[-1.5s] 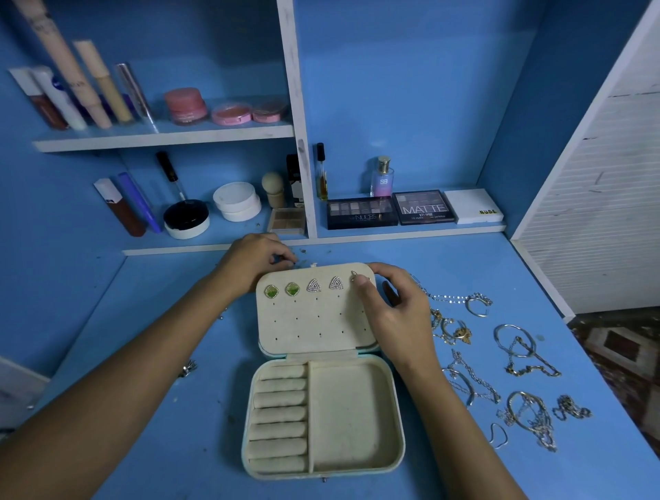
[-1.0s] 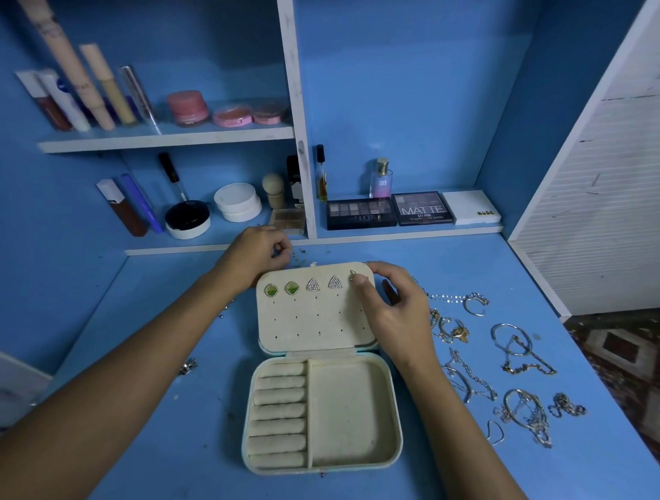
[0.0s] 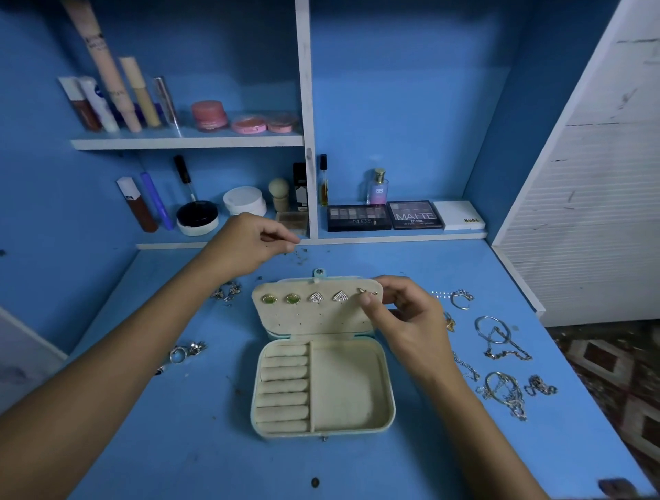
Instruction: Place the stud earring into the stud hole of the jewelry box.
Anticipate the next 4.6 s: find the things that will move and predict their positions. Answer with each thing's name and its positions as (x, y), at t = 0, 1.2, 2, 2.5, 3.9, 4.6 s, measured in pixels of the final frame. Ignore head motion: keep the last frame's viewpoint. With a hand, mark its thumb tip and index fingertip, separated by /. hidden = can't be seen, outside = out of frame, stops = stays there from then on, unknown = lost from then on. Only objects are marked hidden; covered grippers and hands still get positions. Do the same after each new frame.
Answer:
cream jewelry box with earring panel: (322, 345) (324, 368) (323, 371) (322, 372) (321, 352) (322, 341)
silver starfish stud earring: (362, 293) hidden hidden hidden hidden (359, 275)
tiny earring back: (298, 244) (376, 354) (378, 360) (376, 358) hidden hidden
left hand: (292, 245)/(298, 240) (378, 353)/(386, 351) (378, 359)/(388, 361) (380, 354)/(382, 356) (344, 295)/(350, 300) (255, 281)/(267, 297)
right hand: (362, 296)/(364, 292) (375, 364)/(377, 346) (374, 363)/(375, 345) (375, 364)/(376, 346) (373, 339)/(379, 325) (376, 288)/(368, 276)

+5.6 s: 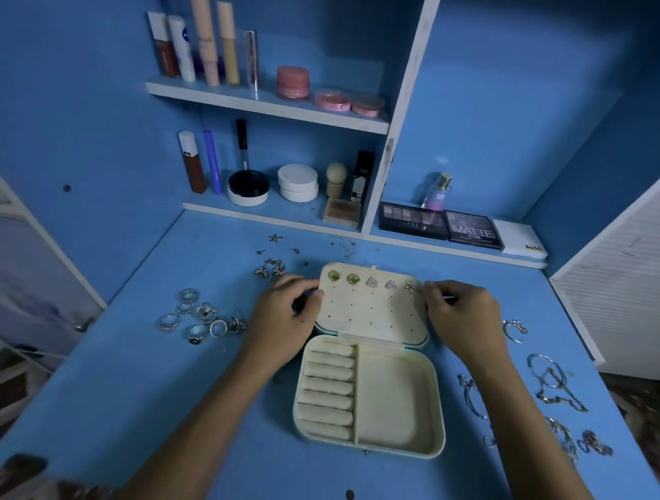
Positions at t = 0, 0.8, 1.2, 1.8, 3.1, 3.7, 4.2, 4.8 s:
cream jewelry box with earring panel: (370, 348) (359, 344) (357, 344) (357, 343) (366, 349) stops
silver starfish stud earring: (275, 238) (275, 238) (275, 238) (283, 232) (416, 272) (424, 297) (418, 300) (418, 300)
right hand: (431, 283)/(421, 292) (305, 225)/(300, 226) (281, 232)/(280, 232) (287, 228)/(287, 230) (412, 279)/(415, 267) (424, 301)/(427, 294) (422, 307)/(424, 300) (423, 303)/(443, 299)

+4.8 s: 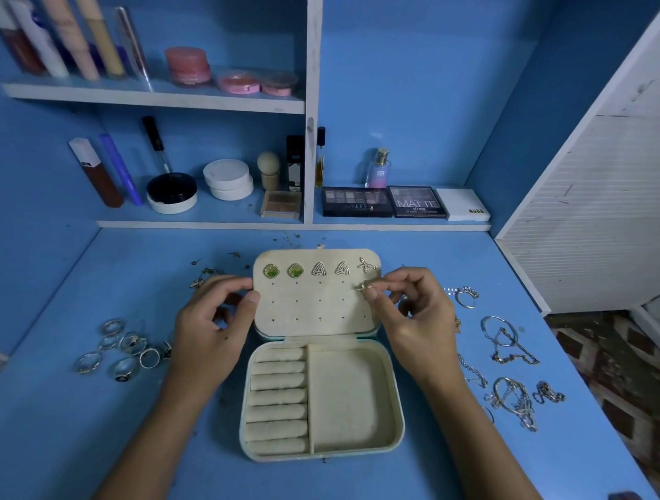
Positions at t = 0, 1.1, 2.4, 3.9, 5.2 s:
cream jewelry box with earring panel: (320, 345) (320, 345) (318, 347) (319, 346) (324, 367)
left hand: (254, 295)/(257, 286) (253, 295)/(258, 285) (291, 234)/(298, 228) (281, 230)/(283, 226) (355, 283)/(362, 281)
right hand: (368, 289)/(386, 282) (375, 284)/(387, 269) (364, 277)/(369, 264) (364, 278)/(369, 264) (382, 360)/(384, 347)

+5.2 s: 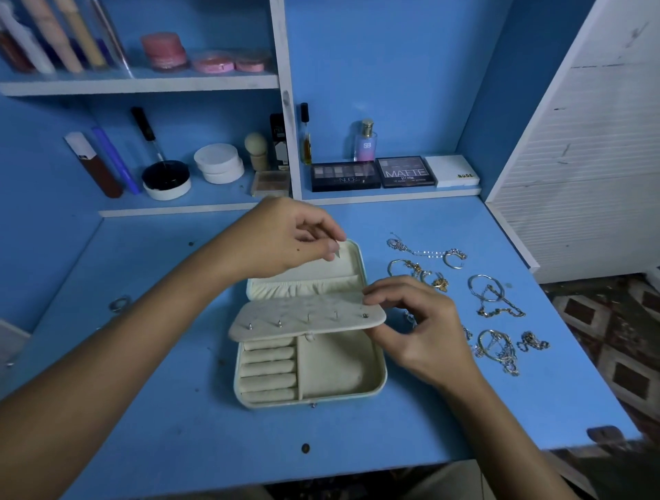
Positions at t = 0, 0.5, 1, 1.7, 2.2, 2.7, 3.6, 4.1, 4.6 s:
cream jewelry box with earring panel: (309, 325) (310, 326) (310, 326) (310, 328) (310, 327) (310, 327) (309, 315) (308, 306) (312, 309)
silver starfish stud earring: hidden hidden hidden hidden hidden hidden (360, 277) (349, 252) (349, 252)
tiny earring back: (337, 253) (359, 289) (363, 303) (366, 310) (362, 308) (366, 311) hidden hidden hidden
left hand: (334, 246)/(341, 243) (356, 289)/(368, 286) (362, 301)/(370, 300) (366, 308)/(375, 307) (365, 304)/(374, 306) (369, 306)/(369, 315) (261, 202)/(282, 213) (227, 238)/(243, 257) (248, 263)/(254, 262)
right hand: (364, 316)/(365, 303) (364, 318)/(373, 306) (363, 316)/(378, 308) (364, 316)/(377, 310) (365, 315)/(376, 310) (365, 317)/(375, 309) (359, 282)/(376, 284) (359, 262)/(358, 251) (356, 262)/(349, 263)

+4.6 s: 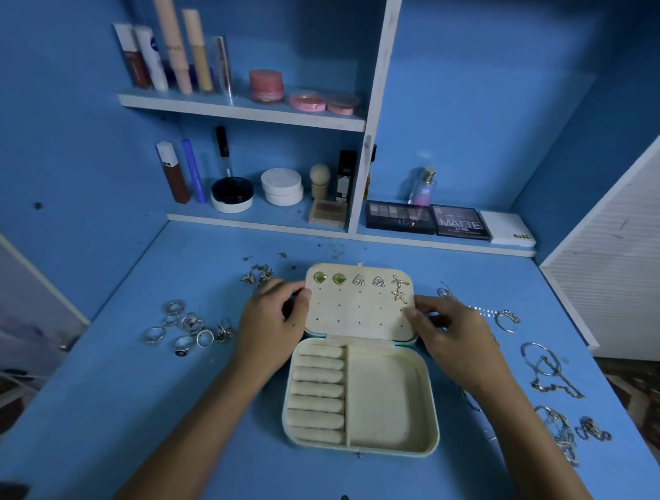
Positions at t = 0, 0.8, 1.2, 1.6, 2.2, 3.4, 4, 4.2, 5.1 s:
gold stud earring: (265, 272) (265, 272) (265, 272) (265, 272) (265, 272) (265, 272) hidden hidden (319, 271)
left hand: (305, 290)/(308, 289) (305, 292)/(309, 285) (306, 291)/(311, 286) (306, 290)/(310, 289) (307, 290)/(309, 291) (306, 291)/(310, 290) (305, 292)/(309, 288) (306, 291)/(309, 285) (323, 304)/(325, 296)
right hand: (410, 307)/(403, 307) (395, 264)/(389, 260) (322, 242)/(320, 240) (300, 246)/(297, 245) (262, 267)/(264, 262) (265, 277)/(262, 271) (307, 237)/(307, 234) (321, 240)/(318, 239) (324, 257)/(320, 257)

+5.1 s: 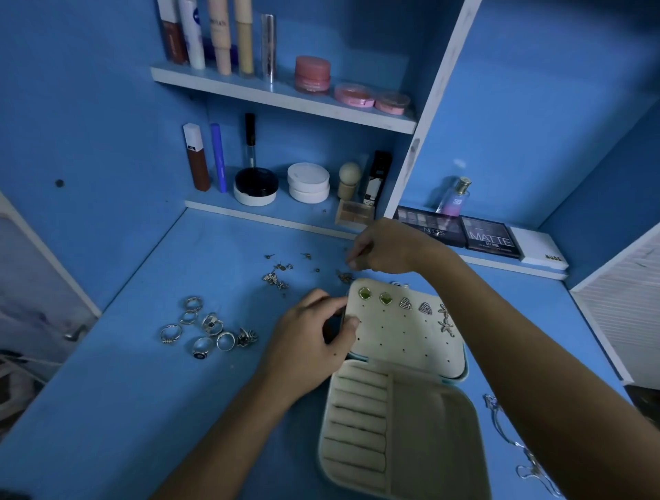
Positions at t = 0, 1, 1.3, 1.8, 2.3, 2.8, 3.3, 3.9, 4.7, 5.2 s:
gold stud earring: (345, 277) (336, 265) (330, 250) (370, 236) (435, 275) (444, 305) (455, 317) (460, 320) (435, 329) (439, 334)
right hand: (353, 263)/(348, 262) (343, 265)/(339, 263) (335, 249)/(335, 251) (380, 239)/(373, 242) (443, 275)/(432, 282) (450, 303)/(442, 298) (466, 321)/(459, 314) (470, 322)/(467, 313) (444, 331)/(440, 332) (438, 328)/(469, 331)

